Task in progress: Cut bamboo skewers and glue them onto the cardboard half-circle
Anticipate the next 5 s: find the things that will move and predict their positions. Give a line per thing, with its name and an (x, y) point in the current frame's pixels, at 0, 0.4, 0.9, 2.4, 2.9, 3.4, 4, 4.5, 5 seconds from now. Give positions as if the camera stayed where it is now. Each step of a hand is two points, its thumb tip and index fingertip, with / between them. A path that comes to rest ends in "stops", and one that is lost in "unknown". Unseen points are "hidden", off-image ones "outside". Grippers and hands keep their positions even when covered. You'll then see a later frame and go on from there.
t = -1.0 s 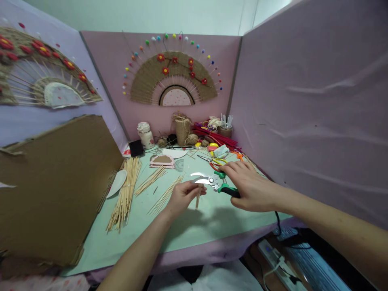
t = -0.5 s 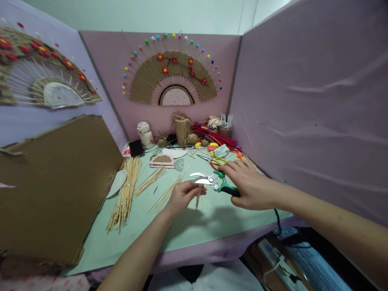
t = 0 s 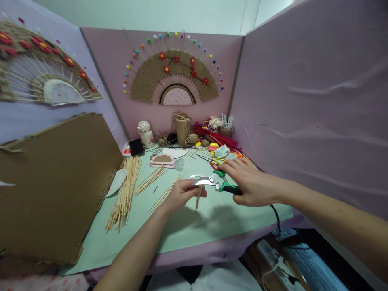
small bunch of bamboo skewers: (199, 194) (199, 194) (199, 192) (171, 165) hidden hidden hidden hidden hidden
small bunch of bamboo skewers: hidden hidden hidden hidden hidden hidden hidden (190, 178) (190, 186)
left hand: (202, 189)/(204, 189) (204, 189)/(205, 190) (204, 189)/(206, 189) (175, 170)/(176, 166) (151, 174)/(153, 173) (168, 186)/(170, 186) (168, 186)/(171, 186) (193, 179)/(193, 178) (193, 192)/(194, 192)
right hand: (235, 193)/(216, 172) (234, 194)/(217, 175) (233, 191)/(227, 184) (217, 195)/(215, 186) (216, 197)/(215, 188) (216, 198)/(215, 190) (215, 199)/(215, 190) (216, 197)/(215, 188) (215, 197)/(215, 187)

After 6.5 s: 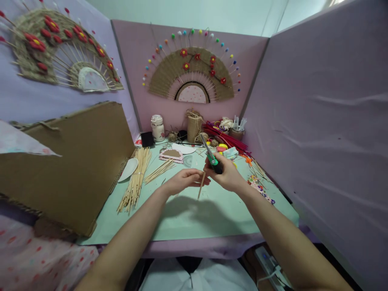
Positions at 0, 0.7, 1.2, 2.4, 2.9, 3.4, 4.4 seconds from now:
green-handled pruning shears: (213, 159) (227, 161) (226, 179) (221, 182) (221, 181) (222, 179) (222, 186)
left hand: (203, 178)/(208, 179) (205, 172)/(203, 172) (207, 177)/(206, 177) (207, 178)/(210, 175) (207, 178)/(210, 175) (207, 179)/(211, 180) (160, 165)/(162, 166)
right hand: (206, 170)/(207, 165) (225, 174)/(221, 160) (235, 191)/(225, 173) (234, 192)/(222, 175) (235, 193)/(223, 176) (235, 189)/(226, 179) (225, 196)/(226, 193)

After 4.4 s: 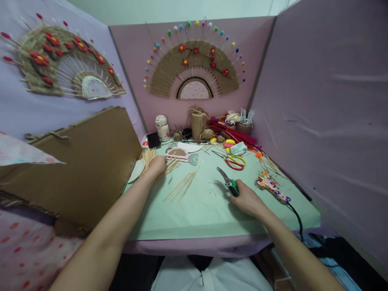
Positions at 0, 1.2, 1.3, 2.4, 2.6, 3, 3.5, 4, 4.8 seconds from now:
green-handled pruning shears: (230, 184) (228, 188) (228, 188) (229, 188) (229, 187) (228, 167) (222, 156) (221, 159) (227, 159)
left hand: (166, 164)/(167, 165) (176, 182)/(179, 183) (175, 181)/(178, 182) (207, 183)/(209, 182) (207, 183)/(209, 182) (208, 185)/(211, 184) (208, 186)/(212, 185) (209, 182)/(213, 179) (209, 175)/(213, 174)
right hand: (233, 194)/(234, 191) (232, 198)/(233, 193) (232, 198)/(233, 193) (231, 198)/(233, 191) (231, 198)/(233, 192) (220, 178)/(222, 169) (209, 166)/(214, 161) (210, 167)/(213, 162) (217, 170)/(220, 161)

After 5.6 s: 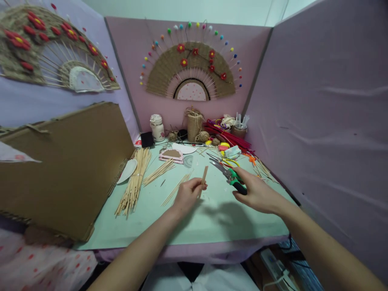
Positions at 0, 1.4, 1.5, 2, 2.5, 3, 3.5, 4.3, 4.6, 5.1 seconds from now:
green-handled pruning shears: (231, 176) (225, 188) (226, 188) (224, 188) (228, 174) (224, 173) (219, 160) (215, 164) stops
small bunch of bamboo skewers: hidden hidden hidden hidden (203, 175) (204, 182) (205, 185) (205, 186) (205, 185) (205, 201)
left hand: (204, 185)/(207, 184) (171, 188)/(172, 189) (170, 190)/(171, 189) (166, 183)/(169, 183) (204, 185)/(206, 186) (204, 192)/(206, 193) (203, 193)/(206, 195) (206, 179)/(211, 179) (207, 181)/(211, 180) (208, 189)/(212, 190)
right hand: (235, 190)/(228, 175) (225, 201)/(223, 192) (224, 201)/(223, 192) (224, 201)/(223, 192) (221, 185)/(222, 177) (215, 182)/(216, 171) (208, 170)/(210, 161) (208, 175)/(210, 165) (208, 173)/(211, 165) (205, 180)/(208, 172)

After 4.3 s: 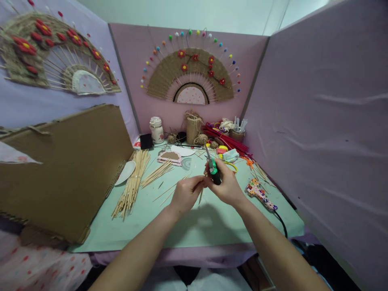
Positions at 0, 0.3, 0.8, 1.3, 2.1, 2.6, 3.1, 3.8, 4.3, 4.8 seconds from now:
green-handled pruning shears: (213, 167) (215, 167) (215, 167) (223, 171) (232, 176) (221, 186) (219, 186) (220, 186) (225, 174) (223, 184)
small bunch of bamboo skewers: (202, 189) (202, 188) (202, 204) (201, 204) (199, 190) (196, 194) (196, 195) (196, 194) (198, 191) (183, 170)
left hand: (204, 182)/(209, 182) (204, 184)/(208, 183) (205, 192)/(209, 193) (208, 199)/(208, 202) (204, 184)/(206, 184) (201, 184)/(203, 187) (203, 184)/(206, 187) (204, 184)/(206, 187) (203, 184)/(205, 179) (185, 174)/(186, 173)
right hand: (205, 178)/(207, 169) (205, 176)/(208, 168) (202, 183)/(205, 175) (210, 193)/(208, 176) (234, 192)/(229, 178) (231, 197)/(222, 183) (231, 197)/(221, 181) (233, 196)/(226, 186) (230, 188)/(229, 180) (221, 194)/(220, 189)

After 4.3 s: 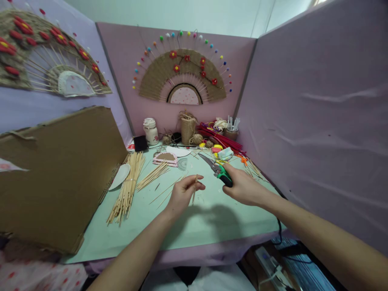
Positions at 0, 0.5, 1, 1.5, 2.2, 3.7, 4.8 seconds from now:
green-handled pruning shears: (221, 172) (219, 182) (220, 181) (219, 183) (218, 182) (221, 177) (218, 189)
small bunch of bamboo skewers: (195, 191) (179, 171) hidden hidden hidden hidden hidden
small bunch of bamboo skewers: hidden hidden hidden hidden (193, 179) (191, 183) (170, 164)
left hand: (200, 183)/(202, 178) (181, 175)/(183, 173) (153, 171)/(153, 168) (163, 191)/(167, 192) (197, 184)/(197, 183) (194, 188)/(195, 191) (172, 172)/(174, 173)
right hand: (226, 186)/(225, 178) (218, 192)/(216, 187) (219, 192)/(220, 189) (218, 193)/(219, 189) (217, 193)/(219, 188) (224, 193)/(220, 181) (221, 202)/(217, 192)

